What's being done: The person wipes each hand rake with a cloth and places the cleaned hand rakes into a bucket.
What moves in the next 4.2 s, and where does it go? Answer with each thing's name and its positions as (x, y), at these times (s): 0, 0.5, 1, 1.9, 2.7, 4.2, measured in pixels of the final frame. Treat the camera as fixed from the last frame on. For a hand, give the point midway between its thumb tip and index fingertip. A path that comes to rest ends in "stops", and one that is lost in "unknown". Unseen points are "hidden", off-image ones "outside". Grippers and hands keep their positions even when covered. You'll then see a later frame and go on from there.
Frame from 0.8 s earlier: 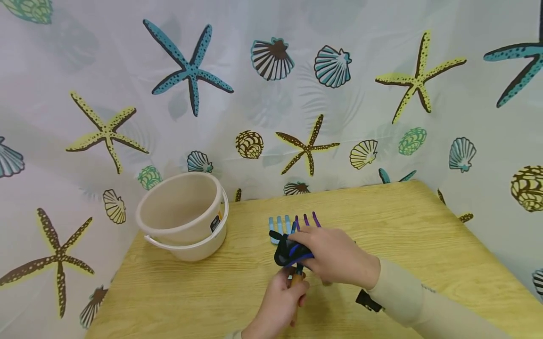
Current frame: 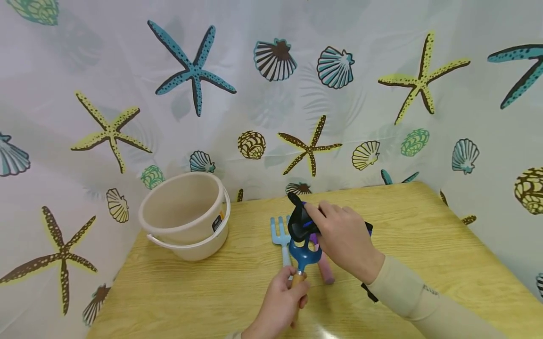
blue and black cloth: (306, 222) (303, 243) (299, 242) (303, 237) (309, 233) (312, 223)
right hand: (308, 219) (301, 241) (297, 238) (303, 230) (309, 225) (317, 215)

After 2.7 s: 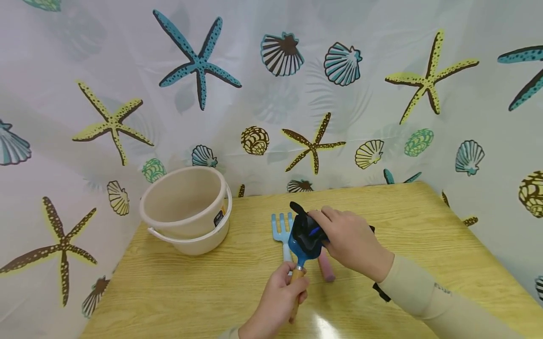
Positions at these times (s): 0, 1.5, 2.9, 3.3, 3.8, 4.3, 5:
blue hand rake with wooden handle: (300, 261) (299, 257) (298, 266) (297, 270) (297, 270) (296, 269) (292, 271)
blue and black cloth: (312, 231) (316, 221) (298, 238) (296, 249) (296, 248) (306, 243) (302, 246)
right hand: (312, 223) (321, 213) (300, 228) (294, 241) (296, 238) (308, 232) (305, 236)

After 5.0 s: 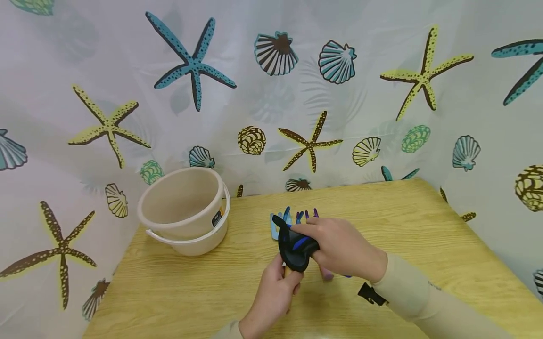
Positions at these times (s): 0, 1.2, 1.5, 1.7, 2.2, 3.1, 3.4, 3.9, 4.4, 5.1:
blue hand rake with wooden handle: (289, 270) (298, 269) (303, 267) (306, 265) (303, 271) (300, 260) (292, 255) (294, 255) (294, 258) (297, 259)
blue and black cloth: (299, 245) (294, 247) (293, 240) (299, 232) (300, 254) (317, 205) (329, 212) (315, 224) (303, 226) (305, 234)
right hand: (302, 235) (296, 236) (300, 227) (304, 224) (300, 244) (320, 202) (325, 200) (309, 218) (302, 214) (304, 223)

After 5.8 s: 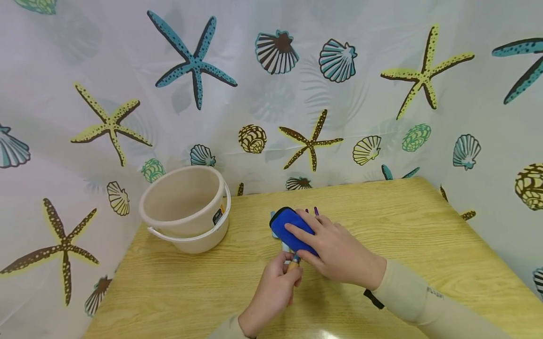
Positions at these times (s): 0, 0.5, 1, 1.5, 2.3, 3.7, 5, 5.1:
blue and black cloth: (295, 231) (297, 229) (296, 228) (297, 234) (313, 216) (326, 226) stops
right hand: (292, 236) (297, 235) (303, 236) (303, 241) (316, 219) (324, 221) stops

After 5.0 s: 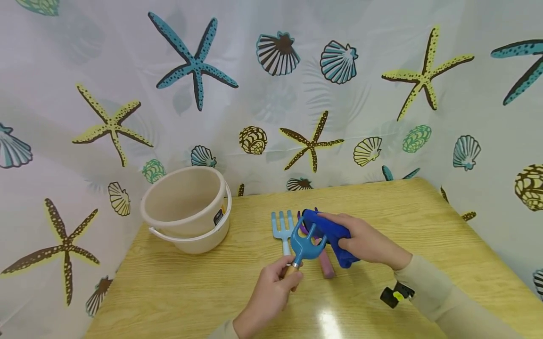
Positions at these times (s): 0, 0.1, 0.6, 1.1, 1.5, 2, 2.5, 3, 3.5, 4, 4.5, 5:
blue and black cloth: (329, 231) (328, 229) (327, 222) (334, 212) (324, 217) (328, 209) (327, 219) (316, 221) (305, 236) (303, 241) (312, 226) (305, 235)
right hand: (327, 223) (327, 223) (327, 220) (333, 208) (326, 217) (331, 207) (331, 216) (322, 223) (309, 243) (306, 253) (312, 233) (309, 246)

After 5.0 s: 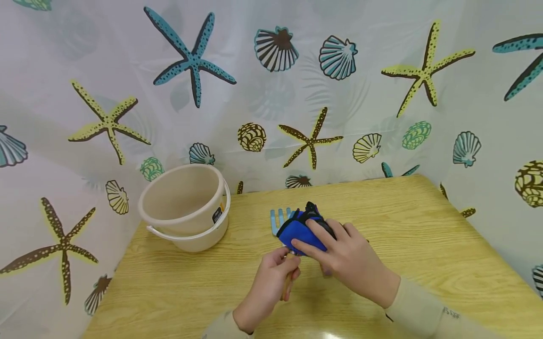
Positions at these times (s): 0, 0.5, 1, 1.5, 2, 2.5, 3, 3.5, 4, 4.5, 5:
blue hand rake with wooden handle: (294, 258) (295, 263) (302, 255) (302, 254) (304, 256) (303, 257) (304, 257) (305, 258) (306, 260) (299, 254) (299, 253)
blue and black cloth: (304, 233) (305, 239) (307, 224) (304, 228) (316, 215) (327, 216) (326, 218) (331, 217) (327, 218) (336, 214) (321, 219)
left hand: (302, 254) (304, 261) (305, 262) (306, 258) (308, 261) (306, 261) (308, 264) (309, 266) (310, 266) (305, 261) (304, 257)
right hand: (308, 244) (307, 251) (308, 238) (307, 235) (320, 218) (331, 217) (330, 217) (333, 216) (331, 219) (339, 213) (325, 224)

